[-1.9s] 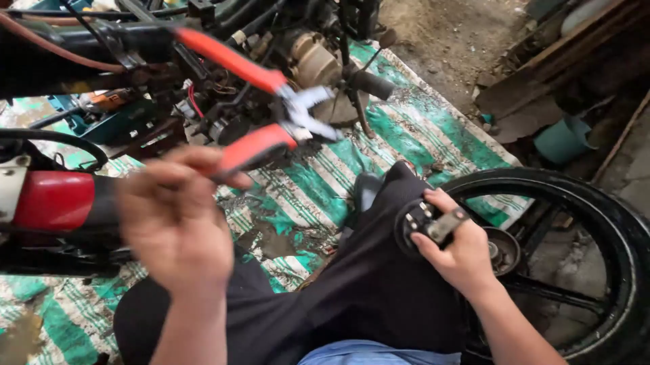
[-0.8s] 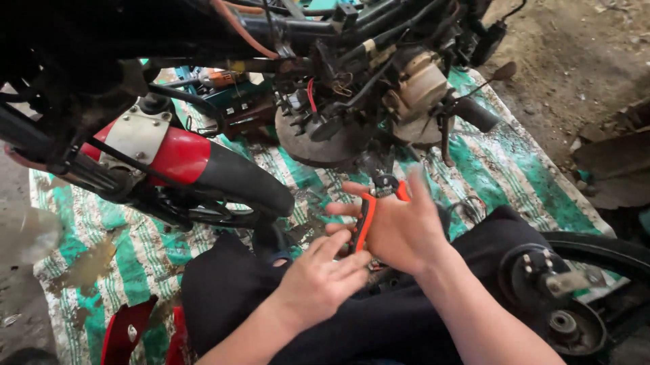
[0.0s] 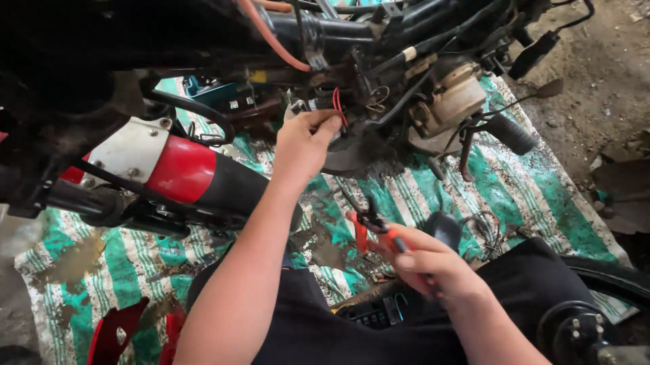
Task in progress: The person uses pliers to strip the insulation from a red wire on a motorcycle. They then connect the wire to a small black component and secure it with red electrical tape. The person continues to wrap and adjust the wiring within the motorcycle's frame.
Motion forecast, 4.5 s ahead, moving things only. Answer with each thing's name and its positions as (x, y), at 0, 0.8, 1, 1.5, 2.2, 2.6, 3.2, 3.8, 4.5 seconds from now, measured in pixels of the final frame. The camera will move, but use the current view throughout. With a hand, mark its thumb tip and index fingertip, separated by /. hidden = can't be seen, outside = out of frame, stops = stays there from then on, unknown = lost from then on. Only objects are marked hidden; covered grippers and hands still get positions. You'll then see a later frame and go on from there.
orange-handled wire stripper pliers: (378, 231) (371, 226) (370, 220) (370, 206) (360, 200) (359, 201) (358, 202) (349, 206) (361, 215)
red wires with connectors: (338, 106) (348, 116) (349, 118) (350, 118) (343, 114) stops
left hand: (335, 122)/(338, 118) (340, 137)/(347, 131) (343, 139)/(350, 136) (343, 139)/(349, 136) (336, 132)/(342, 136) (339, 130)/(346, 134) (338, 127)/(344, 130) (341, 130)/(344, 128) (339, 125)/(338, 125)
right hand: (407, 256)/(382, 252) (389, 266)/(355, 220) (391, 261)/(353, 220) (393, 239)/(347, 197) (385, 233)/(335, 192) (385, 236)/(333, 190) (384, 235)/(333, 191) (383, 245)/(333, 201) (383, 260)/(337, 203)

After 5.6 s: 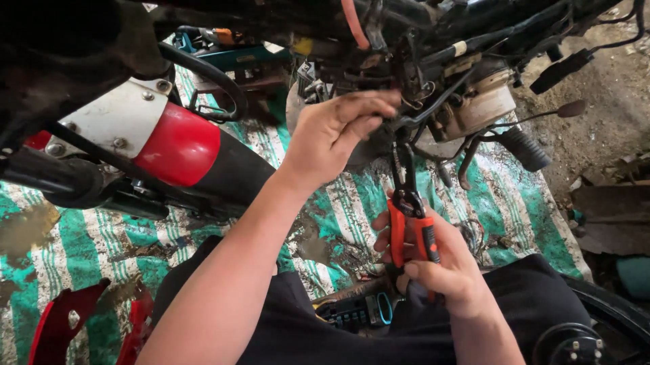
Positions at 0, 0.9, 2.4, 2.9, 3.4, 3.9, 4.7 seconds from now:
orange-handled wire stripper pliers: (410, 218) (413, 214) (415, 201) (414, 202) (414, 202) (412, 200) (411, 197)
left hand: (379, 121)/(390, 115) (377, 123)/(384, 111) (377, 135)/(383, 118) (379, 138)/(382, 121) (380, 138)/(382, 121) (381, 139)/(381, 120) (375, 138)/(379, 118)
right hand: (415, 272)/(389, 209) (410, 249)/(416, 182) (411, 224)/(431, 167) (412, 224)/(431, 167) (410, 222)/(430, 168) (408, 225)/(429, 164) (407, 221)/(428, 162)

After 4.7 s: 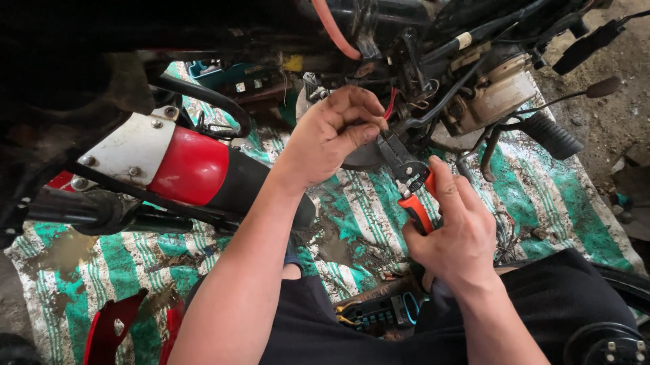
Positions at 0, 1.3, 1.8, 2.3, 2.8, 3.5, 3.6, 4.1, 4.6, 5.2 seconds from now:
orange-handled wire stripper pliers: (419, 194) (442, 197) (429, 207) (432, 203) (430, 197) (425, 197) (425, 197) (426, 199) (425, 200) (418, 207)
left hand: (376, 134)/(378, 114) (371, 135)/(368, 129) (394, 150)/(400, 123) (386, 148)/(399, 130) (382, 150)/(396, 133) (380, 148)/(395, 133) (380, 148)/(395, 133) (379, 148)/(395, 136) (378, 149)/(393, 136) (381, 142)/(386, 129)
right hand: (418, 218)/(435, 156) (431, 226)/(460, 157) (421, 235)/(447, 171) (427, 229)/(451, 167) (426, 220)/(445, 159) (420, 223)/(441, 162) (420, 224)/(440, 161) (422, 226)/(441, 163) (422, 225)/(439, 164) (412, 237)/(437, 170)

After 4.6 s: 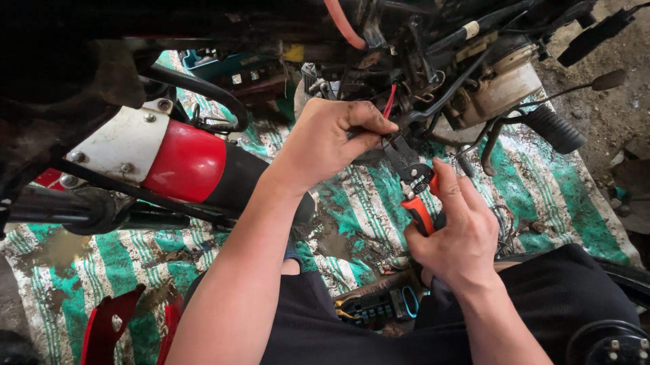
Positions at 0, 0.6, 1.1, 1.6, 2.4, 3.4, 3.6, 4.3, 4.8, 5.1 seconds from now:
orange-handled wire stripper pliers: (424, 194) (416, 200) (418, 196) (422, 192) (424, 193) (424, 193) (426, 193) (404, 326) (332, 328) (343, 345)
red wires with connectors: (389, 103) (379, 94) (387, 91) (388, 90) (387, 96) (386, 96) (387, 97) (390, 96) (400, 103) (395, 96)
left hand: (375, 142)/(391, 128) (378, 135)/(383, 120) (383, 142)/(386, 116) (379, 141)/(388, 115) (377, 142)/(389, 126) (379, 143)/(390, 128) (378, 144)/(389, 129) (384, 139)/(389, 128) (395, 148)/(397, 138) (389, 136)/(391, 129)
right hand: (420, 219)/(438, 157) (410, 232)/(435, 163) (413, 220)/(439, 159) (419, 213)/(441, 155) (423, 214)/(439, 156) (426, 213)/(440, 157) (430, 212)/(443, 156) (424, 360)/(395, 287) outside outside

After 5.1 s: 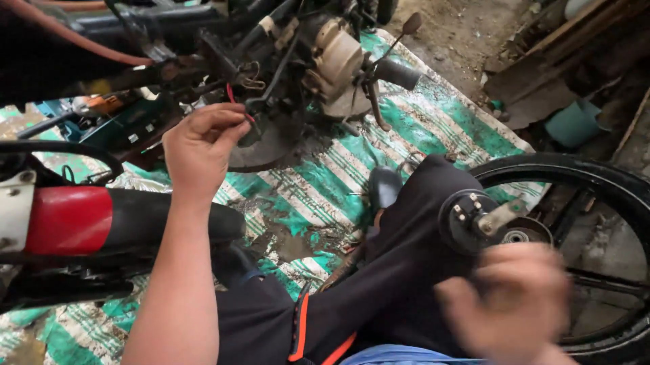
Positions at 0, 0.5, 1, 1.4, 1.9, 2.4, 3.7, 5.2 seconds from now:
round black horn with metal bracket: (474, 220) (480, 223) (294, 172) (289, 175) (288, 176) (289, 174) (299, 159) (296, 161)
red wires with connectors: (231, 95) (231, 99) (244, 115) (239, 107) (236, 111) (232, 109) (244, 115) (244, 116)
left hand: (245, 128)/(241, 121) (217, 124)/(219, 107) (254, 143)/(245, 121) (248, 118)/(257, 133) (247, 133)/(248, 117) (237, 127)/(241, 119) (273, 128)/(261, 133) (276, 133)/(268, 131)
right hand: (446, 282)/(487, 271) (472, 240)/(503, 199) (277, 195)/(292, 151) (280, 186)/(296, 153) (278, 188)/(291, 159) (280, 189)/(293, 151) (278, 176)/(313, 140) (277, 167)/(300, 144)

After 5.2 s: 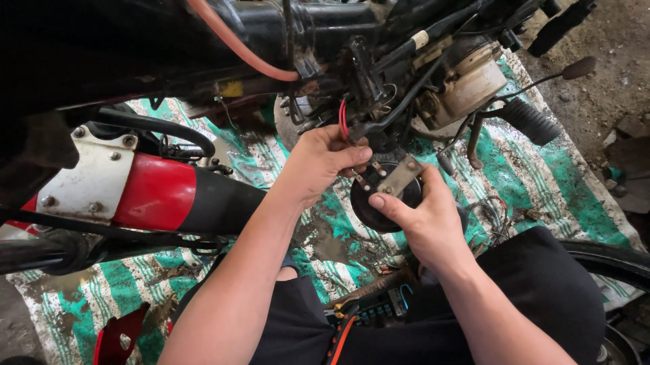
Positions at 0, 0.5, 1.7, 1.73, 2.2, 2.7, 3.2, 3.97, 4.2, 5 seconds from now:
round black horn with metal bracket: (387, 194) (383, 190) (381, 184) (380, 185) (380, 183) (383, 181) (385, 176) (378, 167) (371, 170) (340, 150)
red wires with connectors: (343, 122) (347, 125) (343, 122) (342, 122) (341, 120) (342, 120) (342, 117) (336, 112) (332, 114) (312, 101)
left hand: (374, 153)/(363, 146) (373, 159)/(366, 148) (353, 151)/(353, 145) (353, 151)/(354, 145) (350, 149)/(351, 142) (352, 149)/(353, 142) (355, 148)/(355, 135) (353, 138)/(351, 136) (348, 142)/(347, 146) (330, 118)/(328, 112)
right hand: (365, 197)/(394, 171) (362, 194)/(394, 167) (366, 188)/(387, 158) (365, 188)/(386, 159) (371, 185)/(386, 162) (376, 184)/(391, 158) (377, 179)/(400, 157) (364, 174)/(394, 143) (357, 181)/(388, 146) (347, 147)/(355, 128)

